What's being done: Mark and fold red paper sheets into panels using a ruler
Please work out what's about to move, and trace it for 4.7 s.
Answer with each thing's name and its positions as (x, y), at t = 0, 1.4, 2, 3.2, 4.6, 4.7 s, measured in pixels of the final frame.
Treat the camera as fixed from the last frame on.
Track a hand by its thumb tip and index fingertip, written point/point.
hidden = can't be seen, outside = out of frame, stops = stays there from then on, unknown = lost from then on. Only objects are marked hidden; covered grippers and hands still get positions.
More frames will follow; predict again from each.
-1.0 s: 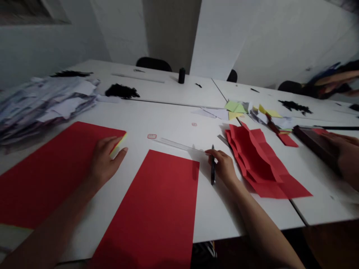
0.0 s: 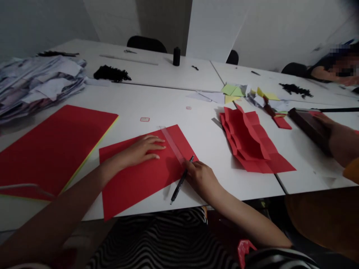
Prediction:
red paper sheet: (147, 169) (154, 166) (154, 166) (144, 169) stops
clear plastic ruler: (177, 152) (184, 168) (184, 168) (175, 166) stops
black pen: (182, 180) (200, 155) (197, 154) (206, 134) stops
left hand: (160, 156)/(165, 150) (97, 119)/(100, 119) (103, 121)/(107, 122) (168, 152)/(167, 141) stops
right hand: (189, 172)/(183, 167) (197, 150)/(192, 145) (195, 150)/(189, 144) (188, 137)/(186, 128) (187, 142)/(184, 136) (187, 142)/(184, 136)

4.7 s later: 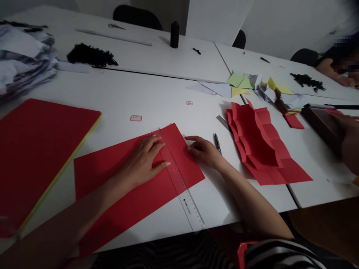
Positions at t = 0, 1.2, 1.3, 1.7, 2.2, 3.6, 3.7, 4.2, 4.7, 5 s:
right hand: (189, 149)/(184, 140) (189, 149)/(185, 140) (189, 149)/(185, 140) (189, 149)/(185, 140) (189, 148)/(185, 140) (187, 152)/(180, 141) (187, 152)/(177, 145) (179, 157)/(167, 145) (185, 148)/(175, 139) (190, 150)/(177, 143)

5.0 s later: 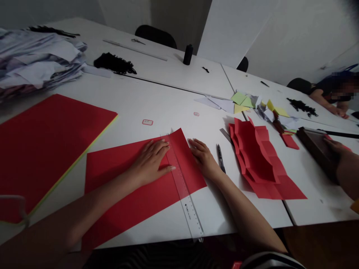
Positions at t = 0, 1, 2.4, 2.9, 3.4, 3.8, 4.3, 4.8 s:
clear plastic ruler: (179, 182) (181, 179) (180, 181) (181, 187) (182, 191) (183, 191) (182, 189) (180, 185)
left hand: (174, 167)/(172, 149) (175, 166)/(171, 149) (174, 166)/(171, 149) (174, 166)/(170, 151) (170, 166)/(171, 150) stops
right hand: (195, 156)/(184, 149) (193, 154)/(185, 150) (187, 164)/(180, 152) (184, 166)/(174, 154) (187, 166)/(173, 153) (192, 178)/(178, 167) (203, 203)/(188, 190) (186, 168)/(182, 170)

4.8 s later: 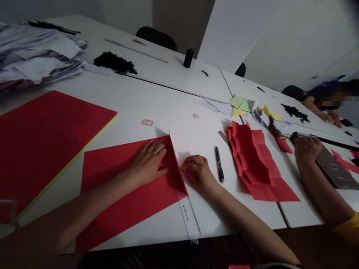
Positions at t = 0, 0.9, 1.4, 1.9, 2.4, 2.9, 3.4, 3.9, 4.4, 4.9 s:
right hand: (185, 169)/(181, 171) (171, 136)/(167, 139) (176, 149)/(170, 146) (174, 151)/(170, 148) (170, 137)/(167, 138) (176, 144)/(168, 142) (181, 152)/(173, 152) (186, 166)/(179, 166) (191, 183)/(185, 180) (204, 208)/(194, 202)

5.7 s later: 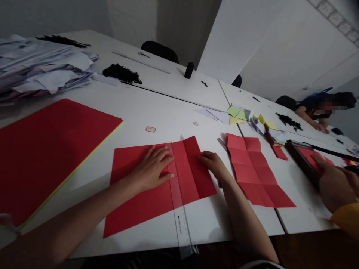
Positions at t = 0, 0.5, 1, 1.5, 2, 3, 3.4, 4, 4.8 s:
red paper sheet: (162, 183) (168, 176) (170, 174) (170, 173) (170, 174) (169, 175) (169, 175) (170, 174) (171, 173)
right hand: (198, 157)/(198, 161) (205, 154)/(203, 158) (206, 154)/(204, 158) (206, 154)/(205, 158) (206, 154)/(205, 157) (206, 155)/(204, 158) (206, 154)/(204, 158) (206, 154)/(205, 158) (212, 148)/(199, 154)

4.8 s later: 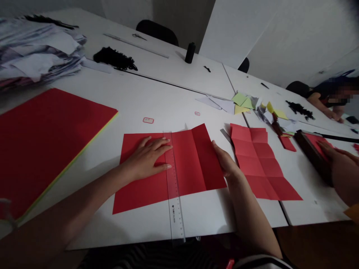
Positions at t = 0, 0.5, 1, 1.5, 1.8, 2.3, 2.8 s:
right hand: (213, 140)/(200, 146) (197, 160)/(194, 157) (203, 157)/(195, 154) stops

